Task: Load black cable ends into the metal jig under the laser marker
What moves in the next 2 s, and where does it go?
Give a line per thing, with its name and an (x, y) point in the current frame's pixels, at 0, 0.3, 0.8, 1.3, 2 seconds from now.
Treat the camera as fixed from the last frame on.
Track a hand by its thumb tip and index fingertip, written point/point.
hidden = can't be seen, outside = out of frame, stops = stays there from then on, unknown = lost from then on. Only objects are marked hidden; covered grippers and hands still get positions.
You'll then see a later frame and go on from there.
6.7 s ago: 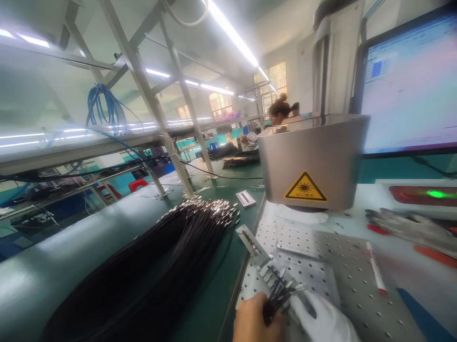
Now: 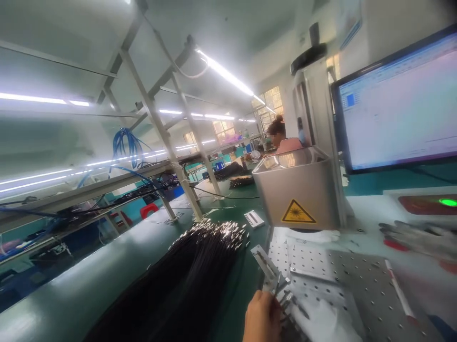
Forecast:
left hand: (270, 311)/(280, 313) (272, 308)/(281, 313) (274, 312)/(281, 319) (269, 306)/(274, 299) (269, 306)/(283, 311)
right hand: (306, 301)/(300, 294) (309, 298)/(297, 292) (311, 308)/(291, 302) (296, 293)/(291, 290) (307, 299)/(293, 298)

